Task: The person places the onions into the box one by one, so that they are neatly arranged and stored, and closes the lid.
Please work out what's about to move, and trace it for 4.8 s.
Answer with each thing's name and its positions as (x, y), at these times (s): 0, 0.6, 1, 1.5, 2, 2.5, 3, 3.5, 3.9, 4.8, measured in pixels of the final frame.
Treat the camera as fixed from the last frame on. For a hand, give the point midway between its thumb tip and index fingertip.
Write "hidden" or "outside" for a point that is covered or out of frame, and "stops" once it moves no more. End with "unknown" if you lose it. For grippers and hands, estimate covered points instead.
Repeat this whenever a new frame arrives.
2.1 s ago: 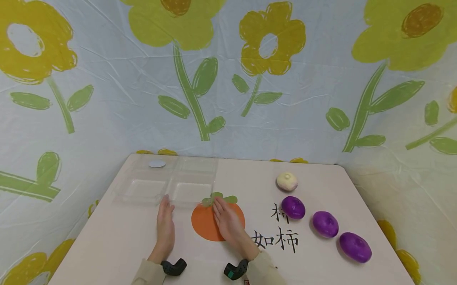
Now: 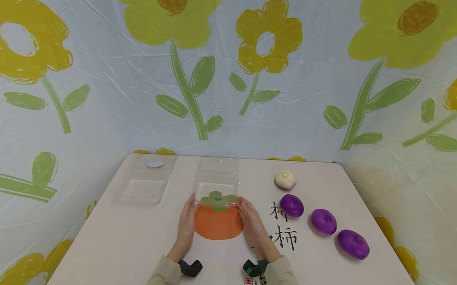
clear plastic clamshell box: (216, 184) (226, 184) stops
left hand: (196, 200) (206, 203) (208, 206) (208, 204) (208, 203) (207, 203) (207, 196) stops
right hand: (242, 201) (251, 198) (252, 201) (254, 202) (254, 201) (254, 202) (254, 202) (256, 200) (270, 192) (300, 192)

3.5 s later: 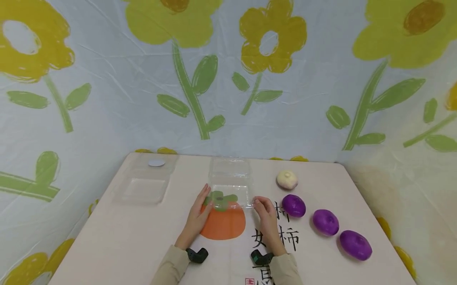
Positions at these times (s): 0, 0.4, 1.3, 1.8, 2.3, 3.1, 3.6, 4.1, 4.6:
small purple onion: (293, 206) (293, 206) (293, 206) (292, 206) (287, 204) (286, 203) (287, 201) (281, 192) (270, 183)
right hand: (258, 200) (272, 193) (302, 193) (298, 196) (288, 200) (286, 202) (288, 198) (282, 191) (269, 182)

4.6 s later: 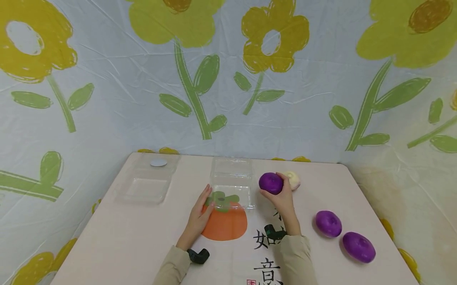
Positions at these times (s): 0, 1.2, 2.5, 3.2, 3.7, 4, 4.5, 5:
small purple onion: (271, 184) (228, 186) (223, 189) stops
right hand: (271, 182) (227, 185) (222, 190) (229, 184) (242, 177) (257, 175) (286, 177) (296, 177)

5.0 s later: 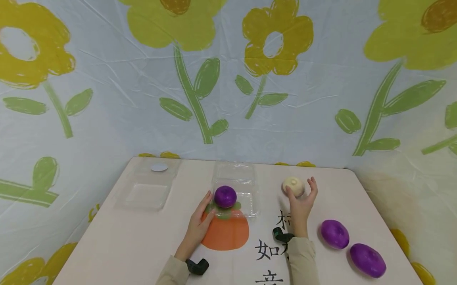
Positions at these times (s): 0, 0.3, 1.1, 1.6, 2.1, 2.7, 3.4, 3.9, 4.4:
white onion with purple base: (293, 187) (293, 187) (293, 187) (295, 184) (295, 178) (280, 179) (257, 192) (248, 199) (246, 200)
right hand: (300, 184) (300, 185) (297, 186) (301, 184) (298, 177) (284, 180) (258, 193) (248, 199) (247, 200)

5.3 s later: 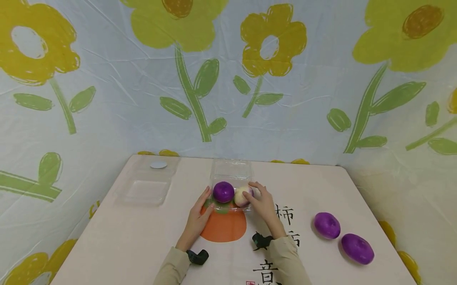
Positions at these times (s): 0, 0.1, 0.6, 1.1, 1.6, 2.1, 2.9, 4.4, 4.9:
right hand: (248, 189) (250, 187) (259, 185) (256, 184) (256, 184) (256, 184) (256, 183) (254, 187) (258, 187)

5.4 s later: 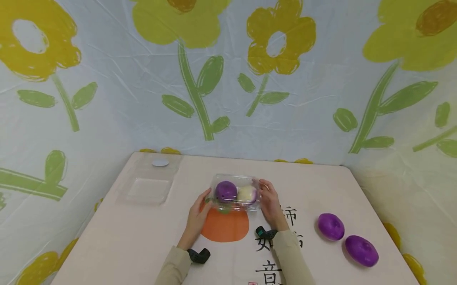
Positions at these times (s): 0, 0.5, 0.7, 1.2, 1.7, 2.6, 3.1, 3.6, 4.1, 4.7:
left hand: (212, 197) (211, 201) (211, 205) (214, 208) stops
right hand: (261, 187) (263, 196) (262, 205) (257, 213) stops

